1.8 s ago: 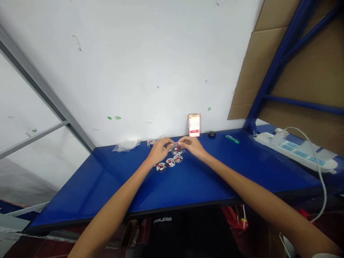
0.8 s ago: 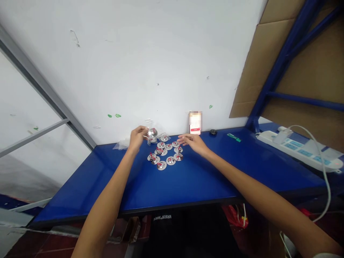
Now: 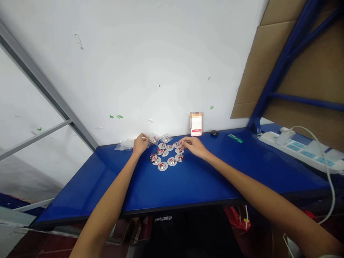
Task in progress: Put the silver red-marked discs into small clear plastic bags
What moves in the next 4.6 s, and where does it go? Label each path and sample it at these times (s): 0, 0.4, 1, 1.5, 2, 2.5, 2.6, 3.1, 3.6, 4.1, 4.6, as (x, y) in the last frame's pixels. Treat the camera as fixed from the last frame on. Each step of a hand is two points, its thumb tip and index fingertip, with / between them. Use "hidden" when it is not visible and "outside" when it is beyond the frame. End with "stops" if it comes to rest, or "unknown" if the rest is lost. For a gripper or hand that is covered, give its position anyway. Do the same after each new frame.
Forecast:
left hand: (150, 139)/(149, 138) (151, 140)/(151, 140) (151, 141)/(150, 142) (157, 146)/(162, 146) (157, 148)/(157, 149) (153, 157)/(152, 157) (152, 155)/(151, 155) (154, 154)/(150, 155) (158, 151)/(159, 151) (153, 143)/(158, 142) (139, 139)/(133, 140)
right hand: (182, 143)/(179, 144) (182, 144)/(179, 145) (183, 145)/(178, 146) (183, 149)/(177, 150) (181, 155)/(176, 155) (178, 158)/(177, 160) (178, 157)/(177, 159) (180, 149)/(177, 150) (179, 153)/(176, 153) (179, 151)/(178, 153) (180, 150)/(178, 152)

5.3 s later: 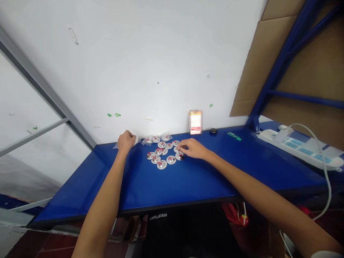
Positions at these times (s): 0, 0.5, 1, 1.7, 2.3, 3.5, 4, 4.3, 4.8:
small clear plastic bag: (133, 140) (133, 137) (172, 140) (175, 147) (184, 157) (175, 146) (176, 147) stops
left hand: (134, 136)/(132, 137) (135, 129)/(134, 131) (172, 137)/(169, 140) (173, 139)/(174, 138) (176, 152)/(178, 148) (178, 144)/(175, 142) (177, 147)/(177, 143) (179, 149)/(179, 145) (181, 150)/(174, 152)
right hand: (179, 149)/(177, 151) (178, 148)/(177, 150) (179, 145)/(175, 132) (177, 145)/(174, 140) (177, 149)/(175, 145) (180, 149)/(175, 136) (179, 151)/(172, 137) (178, 154)/(171, 138) (175, 157)/(171, 143)

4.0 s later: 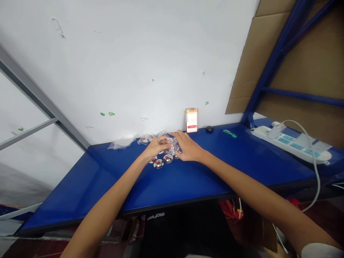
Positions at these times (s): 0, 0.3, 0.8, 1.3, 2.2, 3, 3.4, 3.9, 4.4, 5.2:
silver red-marked disc: (168, 158) (168, 158) (168, 158) (168, 158) (168, 158) (161, 137) (167, 140) (168, 140) (169, 141) (173, 141)
left hand: (173, 146)/(174, 142) (175, 147)/(175, 144) (177, 149)/(170, 151) (175, 145)/(165, 152) (168, 162)/(170, 159) (164, 139)/(163, 140) (172, 142)/(169, 142) (169, 140)/(166, 137) (167, 142)/(166, 139) (166, 134)/(163, 136)
right hand: (175, 150)/(168, 135) (175, 152)/(166, 137) (172, 155)/(168, 142) (171, 154)/(170, 145) (176, 148)/(178, 142) (176, 149)/(178, 142) (174, 150)/(176, 143) stops

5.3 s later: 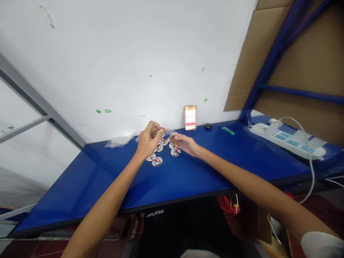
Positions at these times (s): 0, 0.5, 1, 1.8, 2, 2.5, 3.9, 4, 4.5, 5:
small clear plastic bag: (170, 135) (179, 146) (169, 146) (174, 141) (175, 139) (173, 138) (171, 140) stops
silver red-marked disc: (173, 140) (173, 144) (173, 148) (176, 142) (178, 140) (176, 140) (176, 143) stops
left hand: (164, 130)/(161, 131) (173, 139)/(173, 131) (166, 133)/(171, 134) (171, 146)/(170, 146) (171, 144)/(171, 146) (168, 139)/(170, 141) (164, 131)/(167, 137) (164, 131)/(166, 137) (157, 146)/(155, 146) (159, 158)/(158, 158)
right hand: (174, 138)/(172, 140) (176, 144)/(167, 149) (170, 154)/(164, 147) (171, 147)/(169, 134) (172, 144)/(171, 130) (171, 146)/(172, 137) (174, 152)/(173, 142) (174, 152)/(172, 141) (175, 153)/(171, 143) (176, 150)/(172, 141)

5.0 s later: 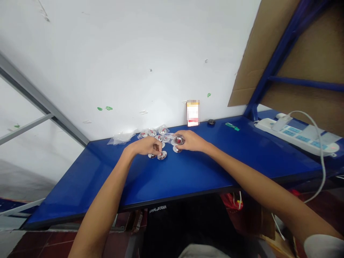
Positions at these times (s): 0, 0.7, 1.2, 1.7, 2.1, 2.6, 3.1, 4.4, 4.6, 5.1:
silver red-marked disc: (180, 140) (179, 138) (179, 138) (179, 139) (179, 139) (179, 139) (179, 138) (177, 140) (176, 141) (174, 143)
silver red-marked disc: (162, 155) (160, 136) (167, 137) (167, 137) (171, 138) (172, 138) (173, 137) (175, 140) (174, 141) (171, 142)
left hand: (161, 155)/(160, 155) (161, 136)/(159, 136) (165, 138)/(163, 136) (164, 138)/(158, 137) (168, 139)/(162, 137) (168, 136)/(161, 135) (168, 138)/(162, 136) (172, 134)/(171, 135) (169, 132)/(168, 135) (168, 133)/(169, 132)
right hand: (178, 147)/(173, 138) (177, 144)/(173, 135) (177, 145)/(172, 135) (177, 144)/(173, 134) (176, 145)/(171, 136) (177, 144)/(172, 135) (176, 144)/(173, 134) (175, 138)/(168, 145) (172, 140)/(168, 137) (175, 132)/(173, 131)

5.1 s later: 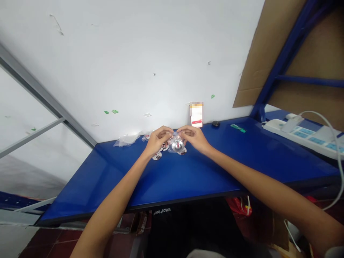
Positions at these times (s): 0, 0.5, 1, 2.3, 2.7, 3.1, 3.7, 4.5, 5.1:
small clear plastic bag: (176, 143) (176, 140) (176, 143) (144, 134) (143, 136) (143, 136) (143, 136) hidden hidden
small clear plastic bag: hidden hidden hidden hidden hidden hidden (123, 138) (165, 134) (164, 133)
left hand: (172, 135)/(173, 134) (175, 136)/(173, 131) (172, 139)/(173, 139) (143, 133)/(145, 133) (144, 137)/(146, 138) (131, 132)/(132, 133) (118, 130)/(118, 128) (158, 131)/(158, 130) (157, 132)/(158, 129)

